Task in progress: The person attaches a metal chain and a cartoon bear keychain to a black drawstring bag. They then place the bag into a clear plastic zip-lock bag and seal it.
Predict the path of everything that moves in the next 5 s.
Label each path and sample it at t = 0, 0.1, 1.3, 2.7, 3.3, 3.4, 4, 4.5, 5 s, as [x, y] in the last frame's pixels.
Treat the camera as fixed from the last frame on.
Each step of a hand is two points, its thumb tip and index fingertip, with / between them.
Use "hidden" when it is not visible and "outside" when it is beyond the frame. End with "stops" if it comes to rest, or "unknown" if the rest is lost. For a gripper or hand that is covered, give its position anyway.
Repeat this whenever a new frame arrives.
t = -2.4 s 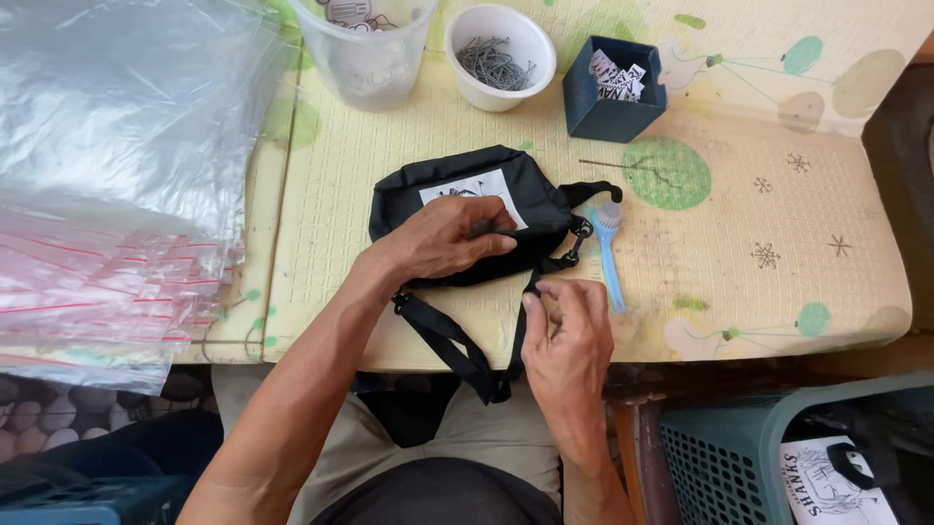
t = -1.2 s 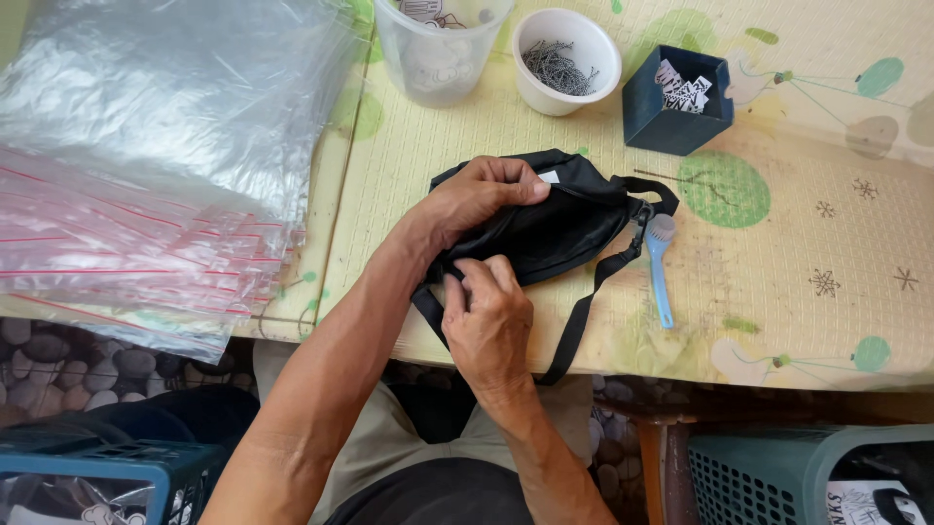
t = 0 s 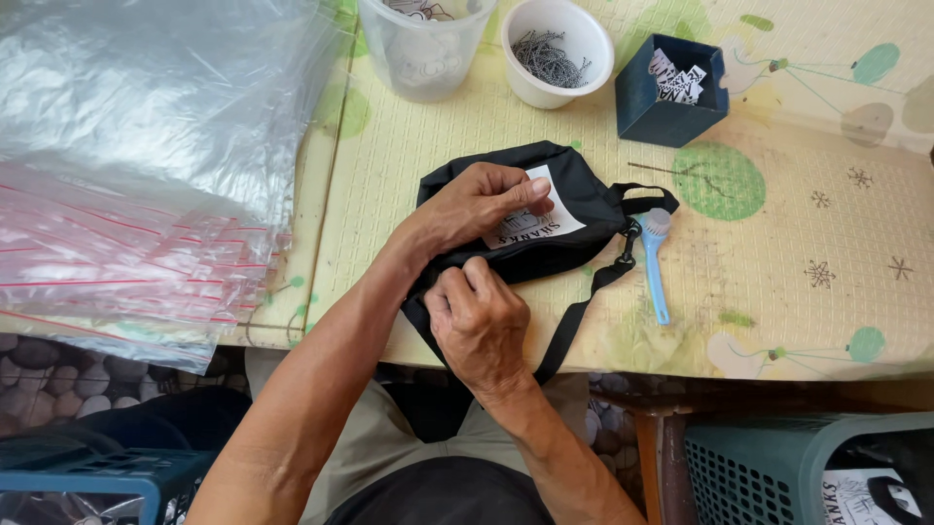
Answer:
left hand: [556, 188]/[539, 226] [554, 187]/[537, 227] [533, 267]/[522, 261] [553, 253]/[550, 239] [555, 231]/[546, 229] [556, 226]/[550, 225] [552, 257]/[551, 249] [558, 255]/[559, 249] [566, 264]/[568, 252]
right hand: [453, 276]/[452, 297] [462, 287]/[459, 304] [566, 342]/[570, 331] [572, 252]/[583, 255] [557, 263]/[552, 261] [558, 272]/[552, 264] [575, 255]/[570, 262] [589, 284]/[603, 276] [561, 275]/[572, 264]

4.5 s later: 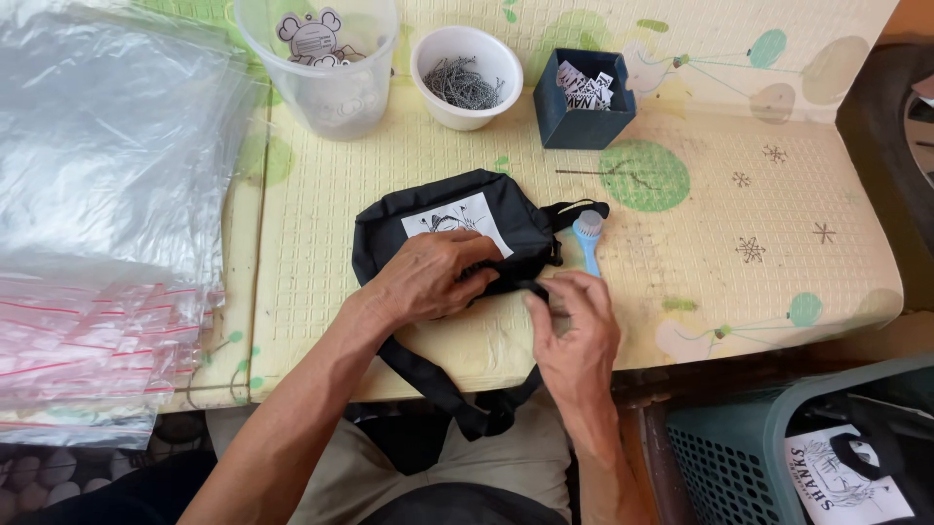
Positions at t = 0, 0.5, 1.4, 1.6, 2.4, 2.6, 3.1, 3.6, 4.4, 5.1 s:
left hand: [492, 272]/[492, 266] [501, 279]/[502, 267] [504, 290]/[505, 275] [504, 283]/[505, 275] [501, 272]/[504, 267] [498, 276]/[502, 269] [499, 271]/[498, 267] [498, 274]/[496, 267] [507, 267]/[507, 264] [508, 272]/[507, 272]
right hand: [527, 295]/[539, 285] [501, 290]/[509, 278] [610, 375]/[592, 375] [675, 327]/[671, 316] [556, 328]/[581, 293] [558, 337]/[586, 274] [547, 332]/[532, 330] [556, 323]/[545, 312] [515, 272]/[540, 266] [531, 270]/[535, 263]

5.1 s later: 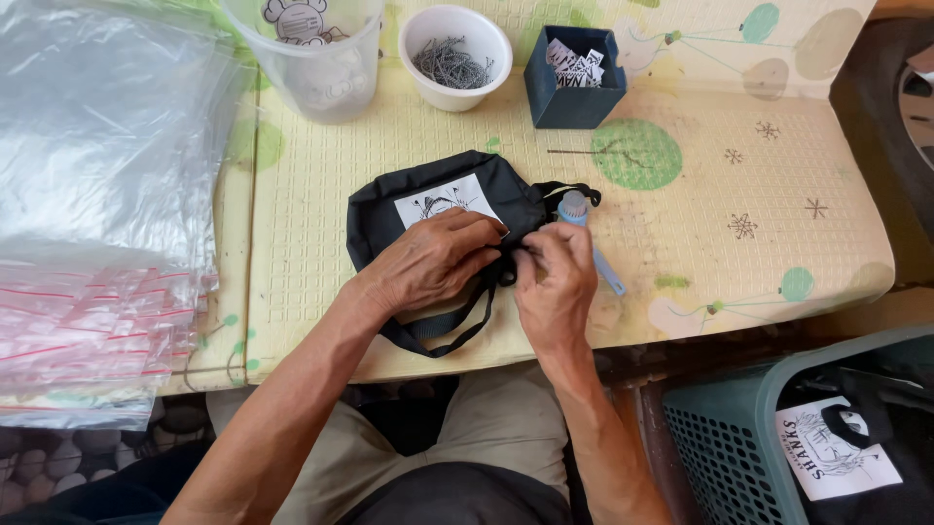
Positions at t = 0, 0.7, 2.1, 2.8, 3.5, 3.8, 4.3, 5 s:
left hand: [497, 250]/[496, 251] [489, 241]/[489, 236] [487, 242]/[491, 236] [484, 235]/[490, 235] [499, 260]/[499, 255] [499, 259]/[497, 260] [501, 252]/[519, 237] [501, 272]/[523, 230]
right hand: [521, 250]/[525, 242] [521, 227]/[553, 198] [466, 286]/[485, 290] [484, 270]/[489, 252] [526, 244]/[554, 220] [518, 222]/[544, 187] [529, 255]/[551, 217] [517, 273]/[529, 276]

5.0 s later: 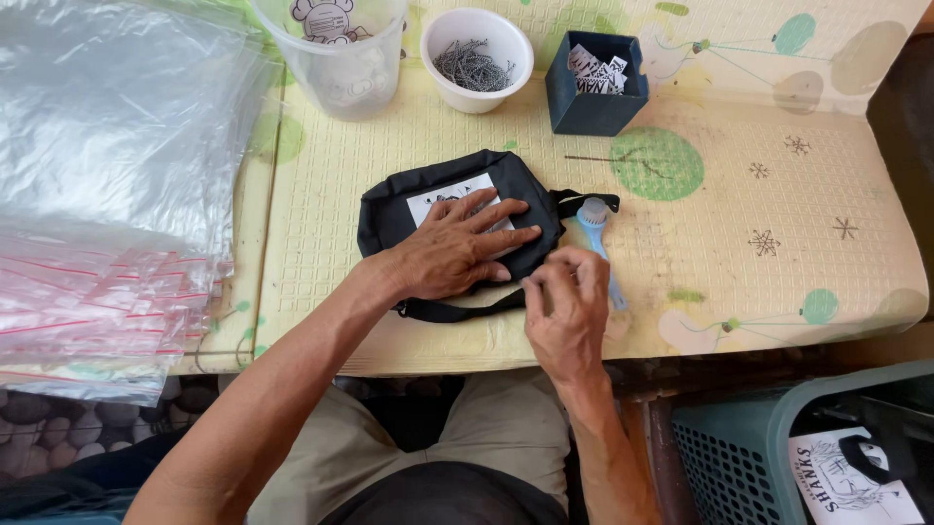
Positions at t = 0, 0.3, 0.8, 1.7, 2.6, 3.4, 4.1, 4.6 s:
black bag with white printed patch and strap: [458, 225] [460, 224] [460, 225] [454, 231] [457, 229] [457, 230] [452, 236] [454, 244]
left hand: [510, 275]/[535, 233] [506, 255]/[532, 230] [516, 279]/[533, 218] [492, 273]/[510, 257] [491, 282]/[498, 269] [503, 273]/[506, 261] [489, 284]/[503, 271] [447, 281]/[421, 225]
right hand: [526, 276]/[538, 280] [479, 293]/[494, 296] [495, 294]/[503, 299] [554, 268]/[563, 262] [555, 258]/[566, 239] [521, 278]/[534, 284] [547, 273]/[553, 286] [533, 262]/[541, 231]

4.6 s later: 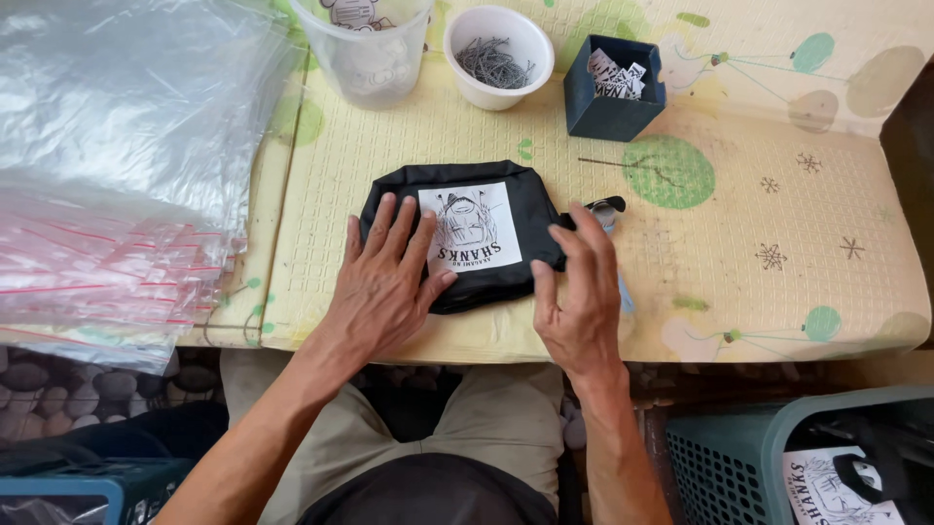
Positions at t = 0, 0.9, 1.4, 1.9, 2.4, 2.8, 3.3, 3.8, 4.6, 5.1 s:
black bag with white printed patch and strap: [464, 236] [468, 224] stops
small light blue brush: [614, 254] [614, 254] [614, 254] [645, 260] [679, 255] stops
short metal ball chain: hidden hidden hidden hidden hidden hidden hidden hidden [545, 20] [470, 192]
left hand: [455, 272]/[433, 216] [447, 258]/[421, 193] [479, 259]/[453, 175] [478, 255]/[449, 175] [481, 255]/[450, 172] [481, 253]/[450, 169] [474, 249]/[436, 177] [470, 237]/[433, 168] [471, 226]/[429, 163] [447, 197]/[442, 165]
right hand: [541, 258]/[552, 228] [489, 244]/[522, 213] [491, 215]/[517, 192] [667, 287]/[657, 274] [550, 221]/[562, 182] [494, 220]/[525, 186] [526, 30]/[520, 40] [490, 56]/[503, 45] [555, 6]/[555, 12] [467, 185]/[474, 197]

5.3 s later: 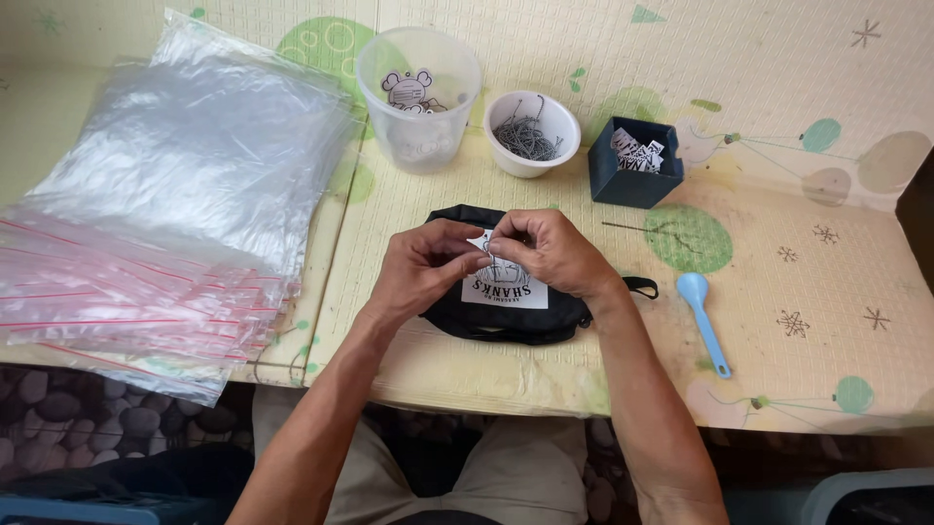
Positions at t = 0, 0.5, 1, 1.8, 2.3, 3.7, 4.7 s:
left hand: [490, 261]/[486, 234] [480, 231]/[480, 239] [474, 229]/[471, 233] [474, 236]/[460, 228] [468, 231]/[452, 220] [464, 238]/[453, 220] [466, 236]/[456, 230]
right hand: [488, 244]/[492, 252] [481, 246]/[476, 244] [480, 252]/[480, 257] [484, 253]/[490, 241] [486, 252]/[487, 248] [492, 255]/[486, 251] [477, 243]/[471, 240]

